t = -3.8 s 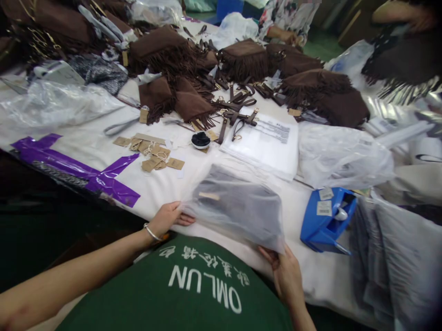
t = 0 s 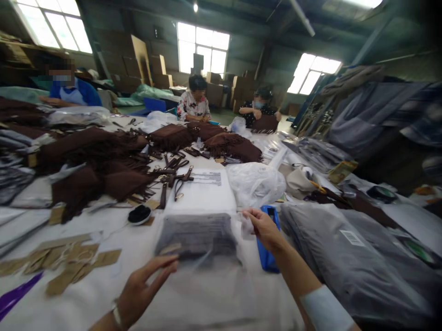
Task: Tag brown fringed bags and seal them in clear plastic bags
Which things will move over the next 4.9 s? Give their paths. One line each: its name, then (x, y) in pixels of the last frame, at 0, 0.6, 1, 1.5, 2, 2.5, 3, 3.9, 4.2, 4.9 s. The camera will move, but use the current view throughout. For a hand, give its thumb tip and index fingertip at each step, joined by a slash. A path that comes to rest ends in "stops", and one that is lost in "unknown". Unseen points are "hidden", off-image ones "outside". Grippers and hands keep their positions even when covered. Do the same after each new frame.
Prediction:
clear plastic bag containing a brown fringed bag: (198, 246) (198, 246) (198, 246) (198, 246) (198, 246) (201, 252) (201, 258) (202, 258) (197, 263) (200, 272)
small white sachet: (246, 223) (205, 266) (196, 248) (198, 243) (224, 272) hidden hidden hidden hidden hidden
small white sachet: hidden (209, 270) (261, 196) (254, 188) hidden hidden hidden hidden hidden hidden
left hand: (171, 273)/(178, 262) (201, 267)/(206, 277) (189, 251)/(193, 258) (192, 241)/(193, 249) (194, 315)/(198, 294) (169, 290)/(178, 283) (138, 319)/(165, 292) (140, 320)/(157, 299) (135, 288)/(139, 290) (182, 270)/(180, 272)
right hand: (243, 214)/(240, 217) (206, 267)/(208, 270) (258, 199)/(257, 199) (250, 198)/(250, 191) (222, 258)/(219, 260) (175, 297)/(172, 294) unknown

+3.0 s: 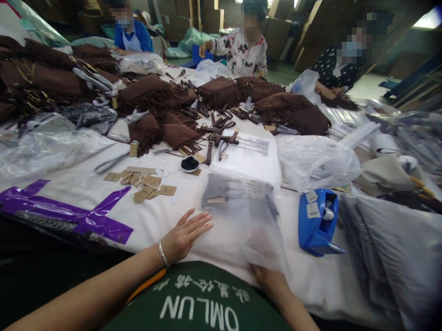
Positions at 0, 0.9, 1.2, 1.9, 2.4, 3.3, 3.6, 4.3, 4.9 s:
clear plastic bag containing a brown fringed bag: (239, 213) (237, 214) (232, 216) (234, 223) (229, 221) (232, 224) (231, 223) (233, 223) (231, 228)
left hand: (193, 237)/(214, 227) (192, 237)/(204, 229) (189, 216)/(191, 218) (225, 217)/(223, 217) (225, 215)/(222, 217) (223, 216)/(222, 217) (223, 216)/(221, 217) (223, 216)/(221, 217) (203, 212)/(199, 213)

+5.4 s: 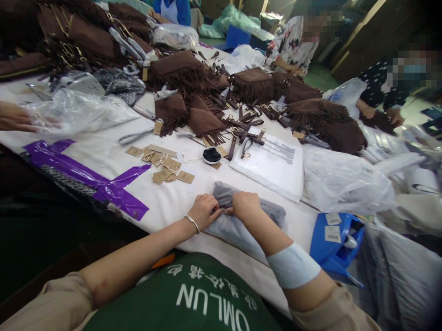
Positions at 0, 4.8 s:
right hand: (226, 211)/(235, 204) (243, 196)/(245, 181)

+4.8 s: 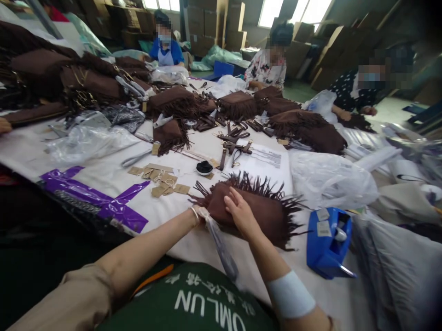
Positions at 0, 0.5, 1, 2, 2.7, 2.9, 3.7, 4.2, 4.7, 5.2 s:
brown fringed bag with tag and wrapped strap: (250, 211) (242, 215) (244, 216) (241, 216) (245, 217) (243, 216) (245, 230) (247, 228) (251, 227) (251, 227)
right hand: (228, 198)/(231, 186) (228, 250)/(225, 234) (218, 241)/(219, 233) (225, 216)/(224, 217) (220, 234)/(216, 214) (230, 223)/(220, 209) (216, 247)/(212, 230) (282, 265)/(280, 250) (279, 259)/(272, 250) (284, 256)/(280, 246)

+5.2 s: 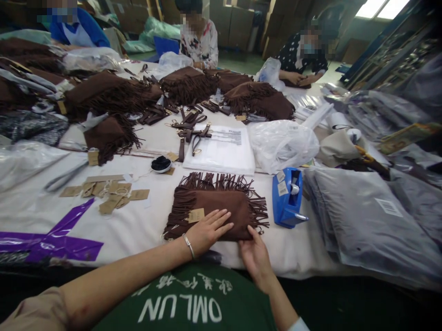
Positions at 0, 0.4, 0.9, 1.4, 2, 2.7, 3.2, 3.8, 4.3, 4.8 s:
brown fringed bag with tag and wrapped strap: (218, 211) (217, 212) (218, 212) (206, 213) (208, 218) (206, 209) (205, 212) (206, 222) (204, 231) (201, 224)
left hand: (219, 234)/(234, 226) (219, 235)/(234, 227) (219, 234)/(233, 228) (220, 245)/(231, 236) (169, 186)/(170, 191) (203, 171)/(209, 183) (200, 239)/(211, 218) (176, 182)/(177, 186) (188, 185)/(192, 184) (164, 182)/(172, 181)
right hand: (250, 226)/(247, 219) (253, 226)/(249, 218) (265, 212)/(249, 205) (223, 215)/(228, 201) (259, 201)/(251, 204) (225, 170)/(215, 182) (217, 228)/(210, 208) (223, 198)/(221, 195) (207, 202)/(205, 198) (178, 209)/(171, 202)

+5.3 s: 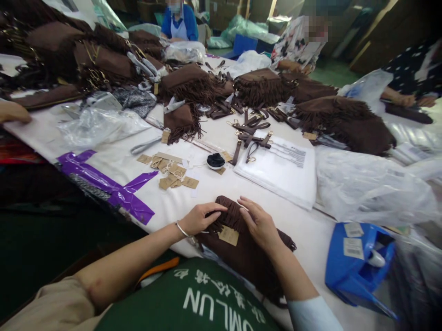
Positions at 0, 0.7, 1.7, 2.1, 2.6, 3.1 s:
brown fringed bag with tag and wrapped strap: (247, 246) (249, 243) (242, 234) (240, 229) stops
left hand: (221, 216)/(229, 211) (219, 212)/(218, 215) (266, 168)/(264, 171) (265, 169)/(262, 171) (265, 174)/(262, 176) (274, 169)/(267, 174)
right hand: (241, 214)/(236, 203) (221, 213)/(216, 204) (220, 217)/(217, 207) (250, 194)/(245, 189) (277, 184)/(274, 186) (278, 182)/(273, 185)

